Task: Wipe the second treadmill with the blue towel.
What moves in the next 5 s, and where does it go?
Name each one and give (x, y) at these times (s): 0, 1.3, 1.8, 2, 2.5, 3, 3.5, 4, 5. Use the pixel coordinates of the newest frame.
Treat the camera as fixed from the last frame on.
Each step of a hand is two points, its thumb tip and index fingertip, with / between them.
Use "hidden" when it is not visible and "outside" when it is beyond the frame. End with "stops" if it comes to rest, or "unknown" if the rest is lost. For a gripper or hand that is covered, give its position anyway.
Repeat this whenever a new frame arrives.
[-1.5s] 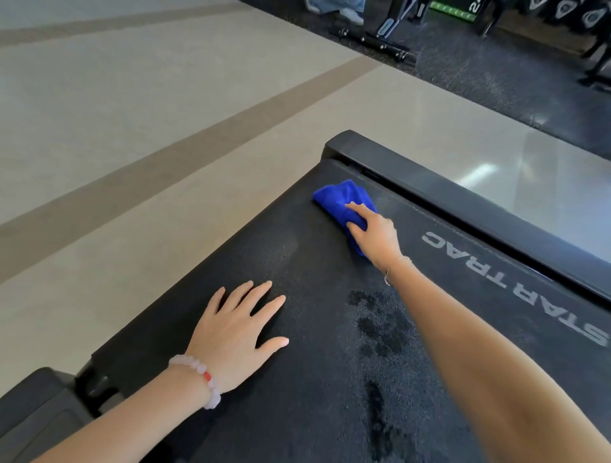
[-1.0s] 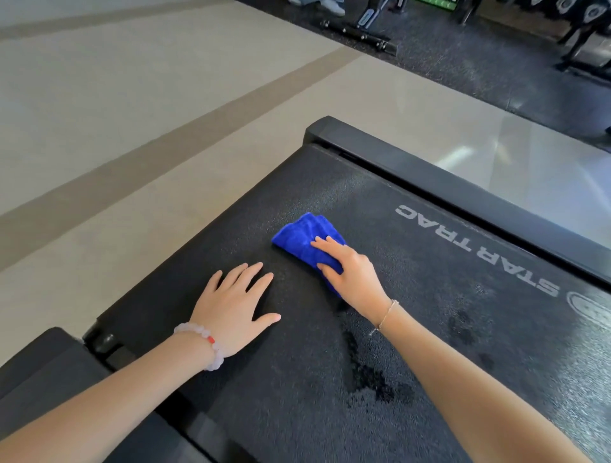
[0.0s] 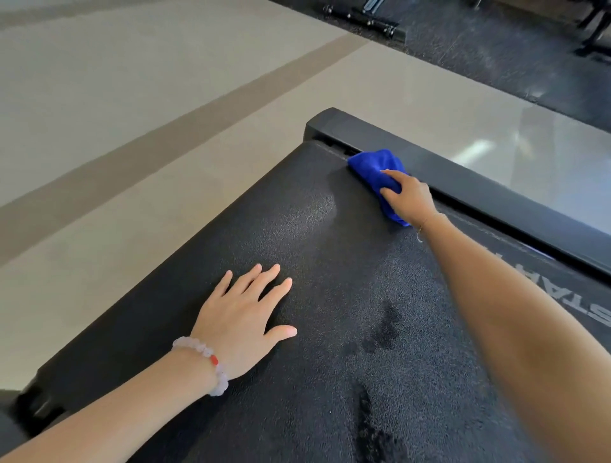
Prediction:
blue towel: (378, 176) (336, 339) (380, 262) (401, 232) (422, 195) (420, 228) (383, 311) (334, 386) outside
left hand: (299, 322)/(293, 274) (284, 408)/(279, 333) (327, 369)/(319, 304) (333, 352)/(313, 305) (346, 335)/(330, 291) (338, 329)/(332, 281) (288, 448)/(288, 369) outside/(223, 446) outside
right hand: (384, 190)/(383, 173) (351, 371)/(341, 335) (389, 284)/(386, 257) (408, 251)/(404, 228) (433, 208)/(430, 189) (432, 252)/(426, 228) (400, 347)/(391, 310) (356, 432)/(341, 384) outside

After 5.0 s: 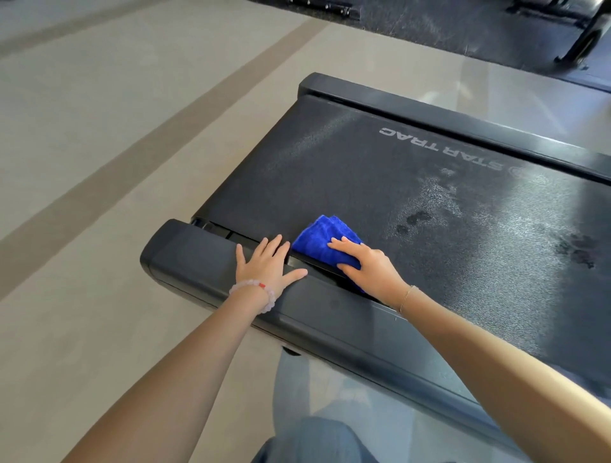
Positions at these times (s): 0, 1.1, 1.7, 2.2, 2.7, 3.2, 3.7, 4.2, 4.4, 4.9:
blue towel: (327, 242) (358, 250) (365, 247) (386, 198) (395, 163) (406, 139) (440, 135) (437, 157) (437, 169) (424, 204)
left hand: (305, 266)/(287, 238) (302, 266)/(291, 241) (364, 277)/(327, 246) (387, 257)/(360, 227) (390, 224)/(378, 203) (425, 218)/(384, 198) (406, 225)/(384, 199) (403, 227)/(382, 203) (406, 225)/(385, 203) (406, 278)/(384, 250)
right hand: (341, 264)/(329, 242) (379, 268)/(363, 246) (383, 261)/(366, 241) (401, 212)/(388, 195) (410, 172)/(399, 159) (418, 147)/(410, 136) (449, 145)/(443, 132) (448, 170)/(438, 156) (449, 184)/(439, 167) (440, 221)/(427, 202)

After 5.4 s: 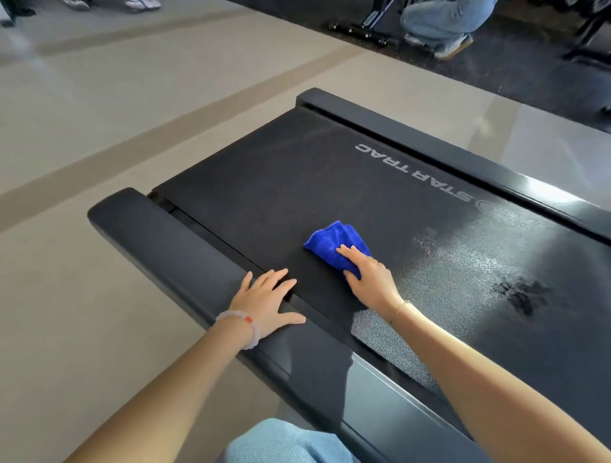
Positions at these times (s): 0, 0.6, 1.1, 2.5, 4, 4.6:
blue towel: (337, 246) (317, 276) (319, 286) (379, 256) (462, 179) (470, 196)
left hand: (304, 312)/(294, 273) (305, 311)/(278, 259) (303, 309)/(282, 267) (352, 292)/(343, 259) (404, 259)/(383, 254) (411, 256)/(397, 239)
right hand: (349, 270)/(339, 247) (333, 305)/(320, 278) (333, 318)/(322, 286) (395, 278)/(384, 254) (474, 192)/(468, 176) (481, 212)/(475, 195)

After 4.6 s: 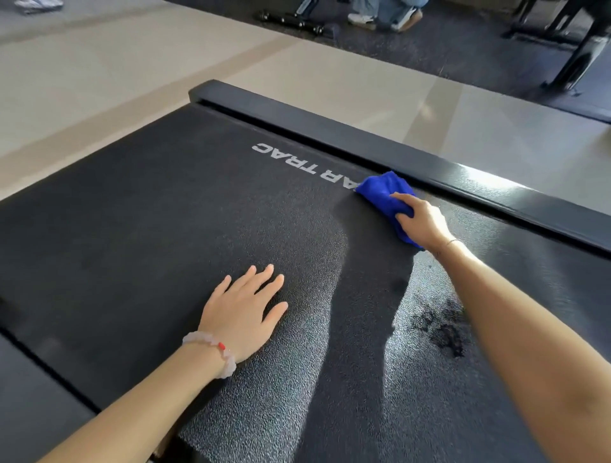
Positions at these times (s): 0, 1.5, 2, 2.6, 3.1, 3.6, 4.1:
blue towel: (387, 197) (278, 354) (243, 430) (291, 452) (366, 376) (394, 284) (412, 222)
left hand: (287, 299)/(286, 268) outside/(208, 395) outside/(179, 418) outside/(225, 446) outside/(291, 376) (350, 376)/(345, 313) (379, 350)/(368, 293)
right hand: (401, 216)/(393, 194) (302, 392)/(286, 357) outside/(249, 433) outside/(302, 458) (392, 413)/(374, 377) (416, 311)/(403, 284) (428, 240)/(420, 219)

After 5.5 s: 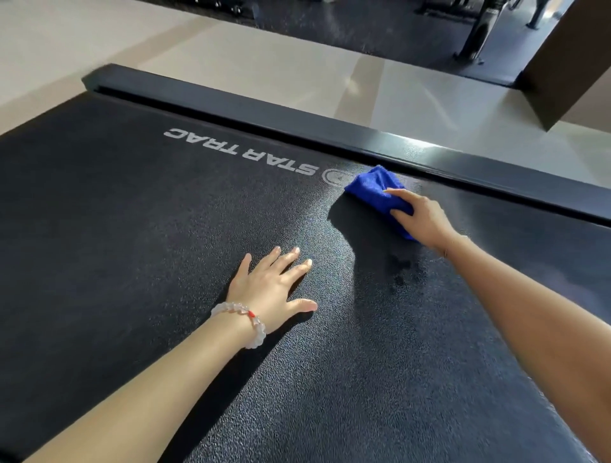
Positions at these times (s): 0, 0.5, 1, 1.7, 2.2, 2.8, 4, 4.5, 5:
blue towel: (379, 192) (368, 254) (331, 361) (318, 440) (319, 445) outside (397, 272) (399, 193) (410, 176)
left hand: (319, 300)/(312, 255) (317, 298)/(310, 261) (293, 447)/(293, 373) outside outside outside (421, 411)/(365, 332) (403, 343)/(360, 319) (403, 343)/(366, 314)
right hand: (394, 211)/(387, 191) (389, 284)/(378, 255) (364, 406)/(341, 368) outside/(331, 444) outside/(327, 446) outside (424, 291)/(405, 264) (417, 210)/(403, 191) (425, 190)/(415, 172)

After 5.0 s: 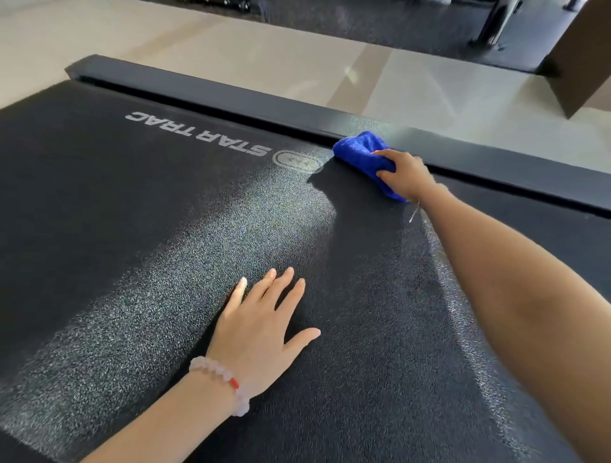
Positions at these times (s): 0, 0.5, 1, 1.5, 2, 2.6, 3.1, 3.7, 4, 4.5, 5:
blue towel: (366, 158) (401, 175) (384, 240) (355, 345) outside outside (429, 460) (429, 269) (428, 218) (438, 174) (504, 199)
left hand: (311, 327)/(290, 298) (325, 323)/(304, 277) (313, 326)/(301, 279) outside/(260, 366) outside/(239, 420) outside/(303, 429) outside/(348, 419) (424, 450)/(407, 359) (423, 396)/(407, 348) (419, 376)/(408, 341) (460, 395)/(421, 338)
right hand: (381, 172)/(372, 153) (421, 195)/(407, 173) (411, 269)/(394, 238) (392, 388)/(366, 348) outside outside outside/(448, 458) (459, 296)/(440, 264) (458, 239)/(438, 214) (457, 192)/(447, 172) (525, 222)/(514, 198)

